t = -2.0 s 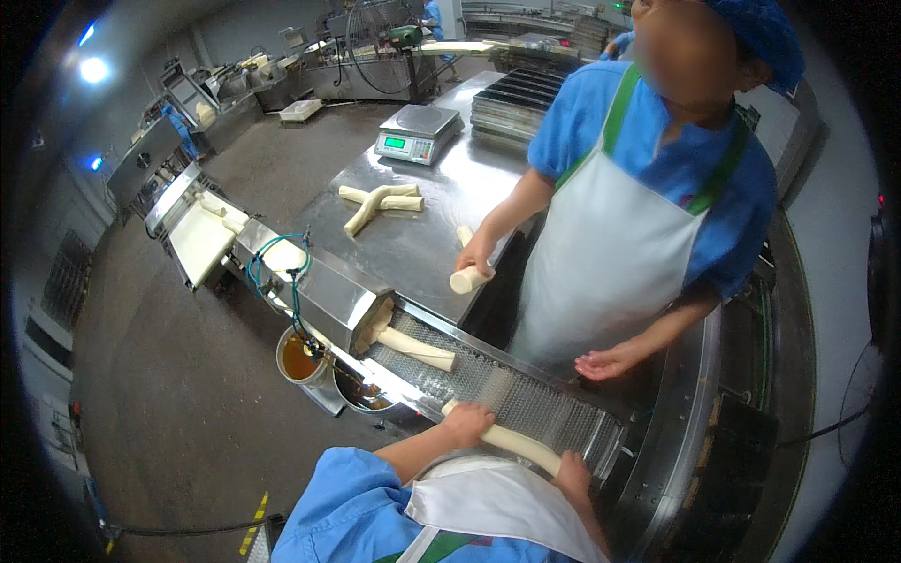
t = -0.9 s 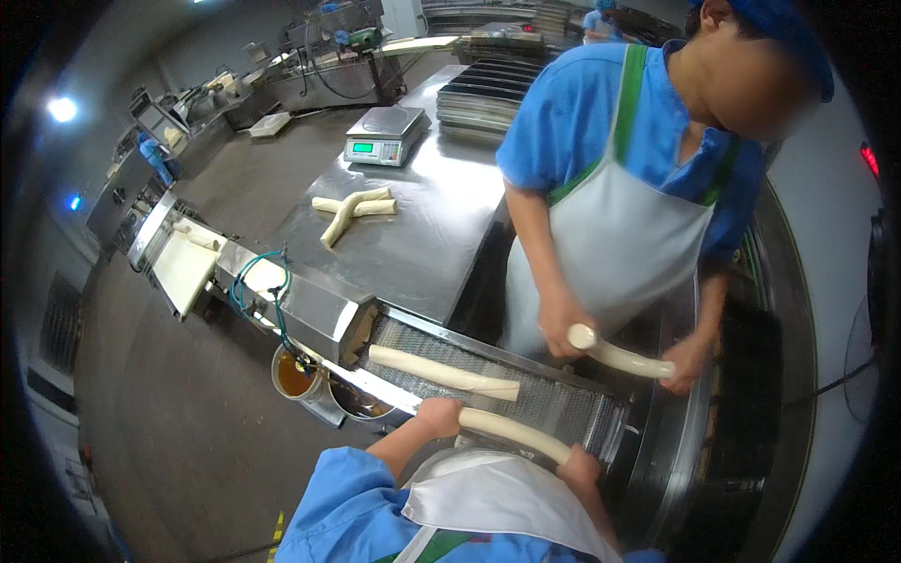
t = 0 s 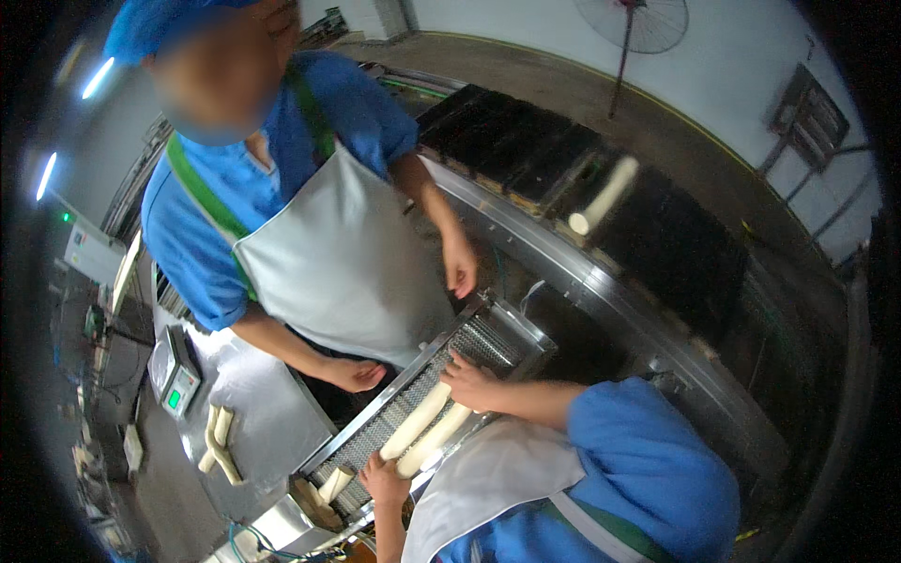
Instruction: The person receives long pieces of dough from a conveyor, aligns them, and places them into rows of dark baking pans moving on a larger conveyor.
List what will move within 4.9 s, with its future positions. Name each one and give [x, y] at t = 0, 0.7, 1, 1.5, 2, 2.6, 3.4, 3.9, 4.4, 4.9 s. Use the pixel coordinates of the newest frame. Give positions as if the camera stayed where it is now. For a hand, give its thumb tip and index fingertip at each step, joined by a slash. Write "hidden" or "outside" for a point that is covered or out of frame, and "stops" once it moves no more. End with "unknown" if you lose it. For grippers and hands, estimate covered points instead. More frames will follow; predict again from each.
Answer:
long pale dough piece: [434, 439] [480, 397] [571, 315] [614, 213] stops
long pale dough piece: [417, 419] [459, 386] [547, 304] [626, 191] [595, 172] [568, 202] stops
left hand: [405, 472]/[397, 464] [451, 438]/[446, 429] [523, 322]/[516, 300] [508, 380]/[503, 358] [443, 474]/[436, 466] [450, 449]/[442, 444] [441, 455]/[432, 450] [437, 454]/[429, 449] [437, 456]/[429, 451] [413, 467]/[393, 460]
right hand: [464, 397]/[463, 392] [519, 401]/[514, 393] [584, 324]/[559, 327] [610, 223]/[604, 223] [532, 215]/[541, 214] [566, 201]/[581, 190] [576, 221]/[589, 208] [554, 338]/[549, 330] [553, 345]/[552, 332] [536, 350]/[536, 338]

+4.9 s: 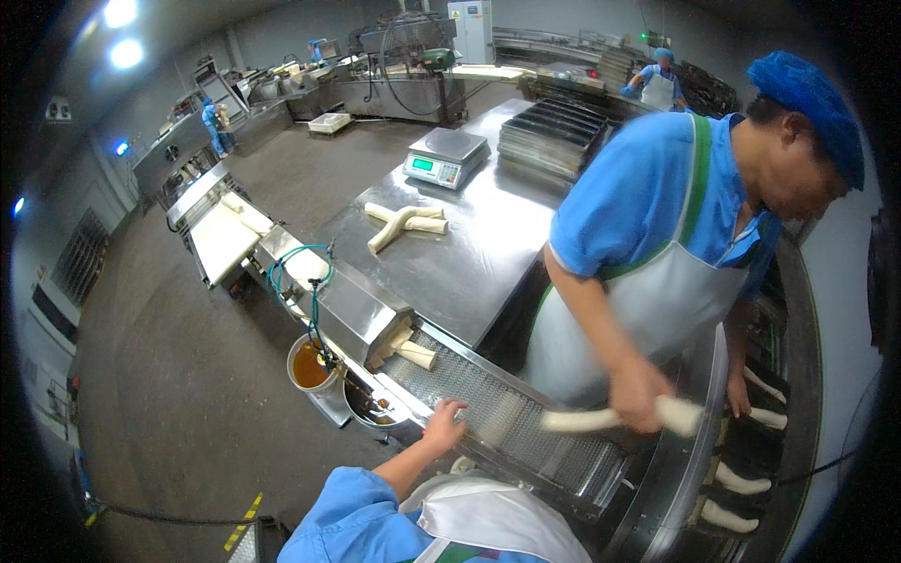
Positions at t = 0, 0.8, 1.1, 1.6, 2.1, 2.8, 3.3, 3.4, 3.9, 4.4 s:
long pale dough piece: [414, 353] [434, 366] [448, 377] [472, 391] [512, 424] [528, 463] [518, 468] [517, 467] [510, 459] [493, 446]
left hand: [462, 427]/[464, 407] [448, 399]/[465, 372] [442, 398]/[456, 373] [431, 397]/[442, 374] [449, 413]/[458, 393] [497, 459]/[509, 440] [481, 461]/[488, 448] [477, 459]/[484, 446] [456, 447]/[461, 438] [437, 429]/[442, 422]
right hand: [590, 504]/[599, 500] [588, 495]/[596, 494] [586, 499]/[594, 499] [549, 548]/[556, 547] [548, 552]/[545, 551] [552, 483]/[559, 470] [559, 497]/[568, 483] [558, 497]/[566, 484] [554, 495]/[563, 481] [542, 484]/[549, 470]

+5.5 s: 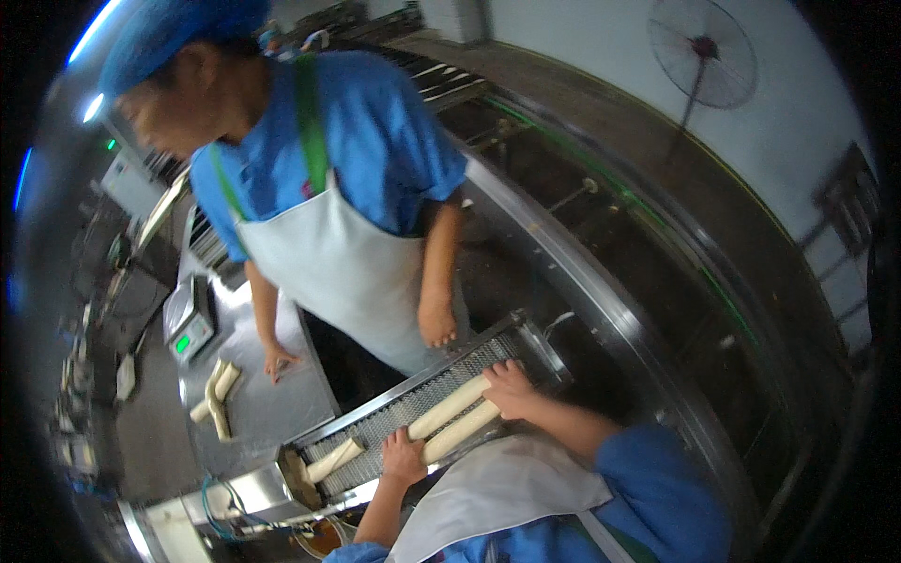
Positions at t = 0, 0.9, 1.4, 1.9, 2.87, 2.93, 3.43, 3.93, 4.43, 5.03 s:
long pale dough piece: [456, 432] [497, 403] [499, 407] [493, 408] [739, 368] [761, 369] [748, 368] [742, 326] [724, 284] [700, 234]
long pale dough piece: [446, 408] [550, 386] [540, 402] [518, 403] [865, 351] hidden [810, 304] [686, 207] stops
long pale dough piece: hidden hidden hidden hidden hidden hidden hidden [455, 413] [455, 413] [486, 381]
left hand: [421, 460]/[422, 448] [446, 440]/[451, 420] [435, 407]/[455, 405] [430, 410]/[453, 408] [734, 313]/[735, 306] [753, 312]/[751, 292] [515, 402]/[518, 391] [444, 412]/[447, 407] [451, 424]/[451, 419] [423, 439]/[408, 419]
right hand: [503, 406]/[494, 396] [530, 413]/[525, 401] [529, 397]/[521, 400] [529, 398]/[519, 402] [733, 441]/[726, 418] [745, 438]/[740, 415] [721, 358]/[721, 361] [709, 358]/[719, 357] [684, 323]/[701, 308] [584, 387]/[582, 365]

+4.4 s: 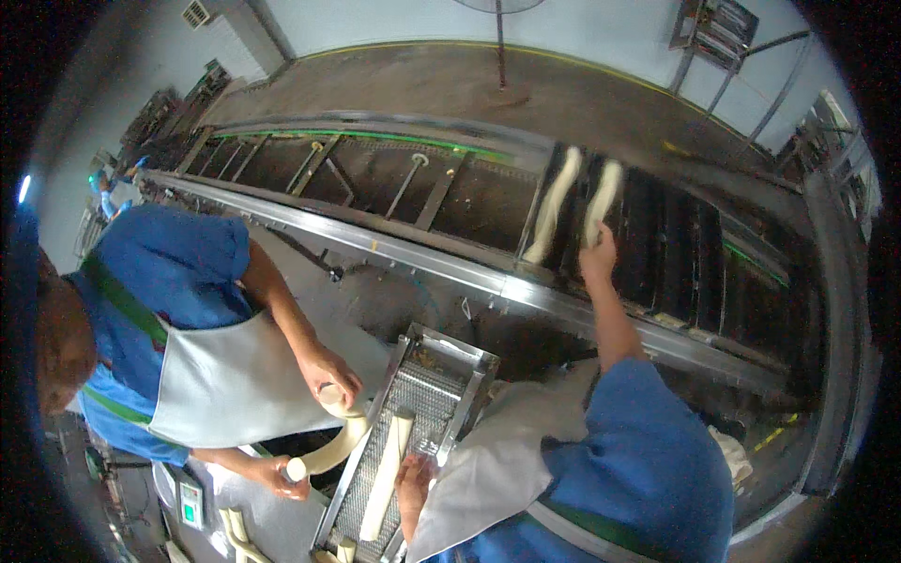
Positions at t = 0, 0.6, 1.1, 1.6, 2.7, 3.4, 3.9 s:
long pale dough piece: [601, 205] [499, 242] stops
long pale dough piece: [386, 476] [400, 435] [414, 414] [439, 447] [515, 201] [445, 140] [410, 163]
left hand: [414, 460]/[413, 453] [403, 482]/[378, 474] [415, 465]/[394, 458] [453, 445]/[449, 433] [407, 468]/[402, 459] [420, 475]/[411, 468] [424, 486]/[417, 480]
right hand: [583, 247]/[594, 223] [512, 364]/[497, 346] [566, 386]/[565, 383] [436, 393]/[433, 404] [484, 222]/[487, 222] [402, 166]/[405, 169] [390, 227]/[397, 210]

